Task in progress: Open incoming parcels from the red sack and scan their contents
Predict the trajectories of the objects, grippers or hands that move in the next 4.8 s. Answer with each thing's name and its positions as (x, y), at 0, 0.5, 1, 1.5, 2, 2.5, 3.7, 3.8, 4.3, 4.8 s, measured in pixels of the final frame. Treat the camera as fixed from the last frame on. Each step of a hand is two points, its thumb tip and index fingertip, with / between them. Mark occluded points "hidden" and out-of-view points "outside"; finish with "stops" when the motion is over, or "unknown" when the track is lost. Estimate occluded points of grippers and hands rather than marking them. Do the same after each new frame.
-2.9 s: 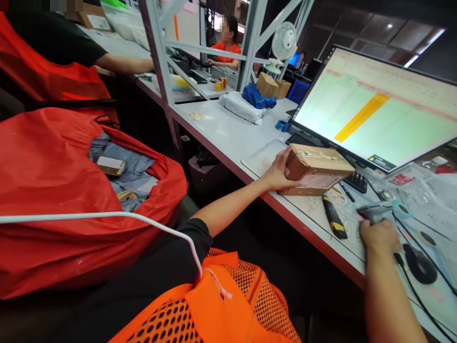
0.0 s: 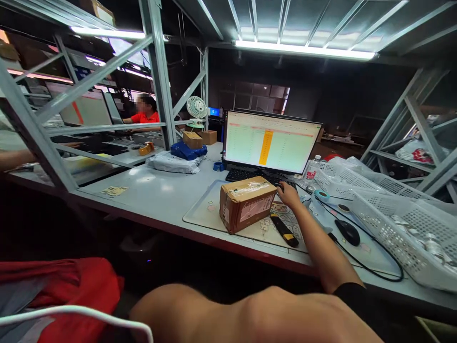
taped brown cardboard box: (247, 203) (247, 203) (247, 203) (244, 200) (239, 205) (238, 207) (239, 205) (231, 202) (250, 209) (248, 209)
black and yellow utility knife: (283, 230) (283, 230) (283, 230) (282, 225) (288, 221) (283, 205) (290, 226) (294, 230) (298, 229) (293, 210)
right hand: (277, 188)/(278, 183) (283, 201)/(281, 197) (277, 208)/(278, 206) (280, 224)/(277, 220) (274, 200)/(275, 212) (268, 199)/(274, 202) (274, 215)/(274, 216) (278, 217)/(276, 216) (282, 214)/(281, 215) (278, 203)/(282, 207)

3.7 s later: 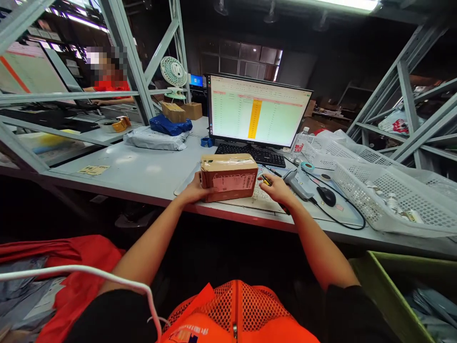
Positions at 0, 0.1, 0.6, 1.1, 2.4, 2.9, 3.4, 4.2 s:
taped brown cardboard box: (228, 177) (220, 175) (238, 179) (237, 180) (238, 184) (237, 185) (237, 183) (239, 180)
black and yellow utility knife: (276, 192) (280, 195) (284, 195) (280, 178) (239, 148) (249, 152) (288, 165) (278, 193)
left hand: (219, 189)/(206, 170) (219, 193)/(196, 177) (220, 185)/(206, 163) (225, 185)/(221, 171) (222, 188)/(220, 169) (222, 188)/(221, 168) (229, 182)/(218, 156) (244, 173)/(236, 172)
right hand: (261, 185)/(262, 186) (266, 186)/(264, 186) (270, 184)/(269, 185) (265, 174)/(269, 177) (220, 155)/(223, 157) (235, 160)/(237, 163) (270, 166)/(269, 167) (264, 165)/(264, 165)

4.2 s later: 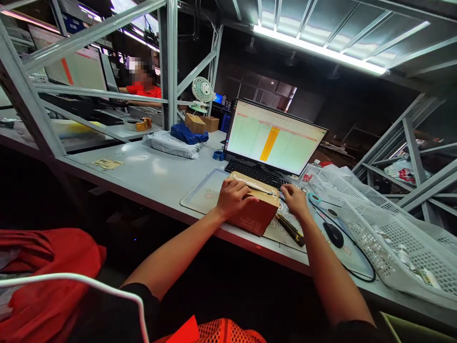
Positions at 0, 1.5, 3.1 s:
taped brown cardboard box: (253, 203) (252, 199) (242, 191)
left hand: (258, 197)/(249, 193) (238, 209)/(247, 204) (244, 169)/(237, 171)
right hand: (276, 190)/(275, 189) (262, 171)/(262, 174) (363, 245)/(365, 240)

